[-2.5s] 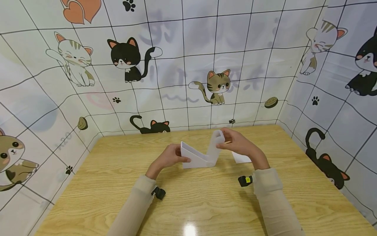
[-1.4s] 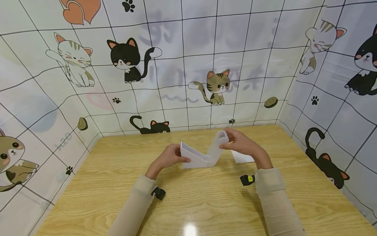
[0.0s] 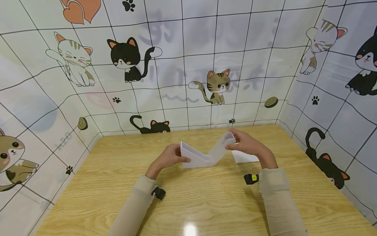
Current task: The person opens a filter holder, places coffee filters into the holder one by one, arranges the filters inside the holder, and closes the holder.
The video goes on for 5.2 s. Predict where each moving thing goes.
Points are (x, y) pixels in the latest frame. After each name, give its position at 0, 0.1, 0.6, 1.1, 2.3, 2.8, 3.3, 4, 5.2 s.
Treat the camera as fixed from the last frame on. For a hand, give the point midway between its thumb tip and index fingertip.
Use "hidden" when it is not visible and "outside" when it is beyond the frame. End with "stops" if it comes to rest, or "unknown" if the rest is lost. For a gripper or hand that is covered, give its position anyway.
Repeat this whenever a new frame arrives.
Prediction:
right hand: (227, 143) (228, 143) (229, 144) (231, 144) (237, 141) (247, 144) (250, 149) (253, 151) (258, 148)

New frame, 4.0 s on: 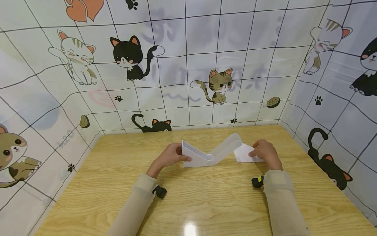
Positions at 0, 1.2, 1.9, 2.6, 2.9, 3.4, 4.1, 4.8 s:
white paper coffee filter: (246, 154) (247, 153) (248, 150) (248, 143) (247, 139) (244, 134) (240, 127) (239, 121)
right hand: (255, 151) (260, 148) (260, 147) (261, 140) (260, 137) (259, 132) (256, 124) (256, 119)

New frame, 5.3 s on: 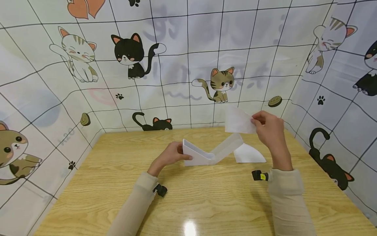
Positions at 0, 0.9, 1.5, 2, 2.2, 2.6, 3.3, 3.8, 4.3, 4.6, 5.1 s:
white paper coffee filter: (238, 121) (226, 125) (215, 130) (210, 133) (208, 134) (202, 137) (199, 141) (198, 143) (198, 145) stops
right hand: (255, 118) (241, 122) (230, 126) (225, 128) (222, 129) (217, 133) (213, 136) (211, 138) (210, 141) (210, 142) (211, 145)

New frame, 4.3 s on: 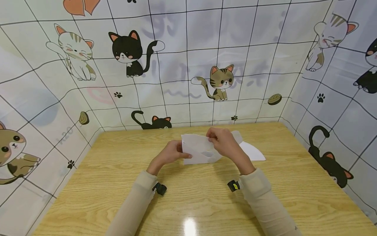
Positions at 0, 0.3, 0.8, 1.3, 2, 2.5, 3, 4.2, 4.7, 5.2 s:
white paper coffee filter: (197, 144) (197, 144) (197, 146) (197, 147) (196, 149) stops
right hand: (210, 139) (210, 141) (210, 143) (211, 145) (208, 150) (206, 152) (206, 154) (205, 153) (212, 145) (220, 137)

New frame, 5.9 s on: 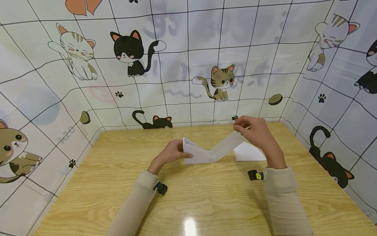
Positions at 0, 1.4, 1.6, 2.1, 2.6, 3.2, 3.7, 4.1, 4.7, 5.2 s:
white paper coffee filter: (248, 152) (248, 152) (248, 152) (248, 152) (248, 152) (250, 153) (250, 152) (251, 151) (251, 149) (254, 146)
right hand: (236, 127) (255, 142) (257, 144) (259, 146) (261, 149) (261, 151) (261, 151) (262, 150) (264, 147) (266, 145)

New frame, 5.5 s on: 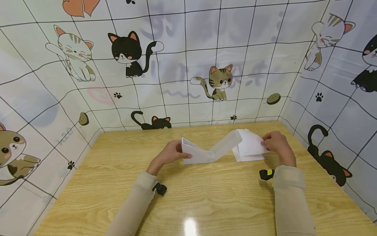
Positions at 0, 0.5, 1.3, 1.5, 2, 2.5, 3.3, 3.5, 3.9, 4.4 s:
white paper coffee filter: (250, 144) (251, 139) (252, 133) (252, 131) (252, 127) (254, 123) (250, 121) (250, 120) (250, 119) (245, 119)
right hand: (265, 141) (266, 137) (268, 132) (268, 130) (270, 126) (272, 122) (269, 119) (269, 118) (269, 117) (264, 118)

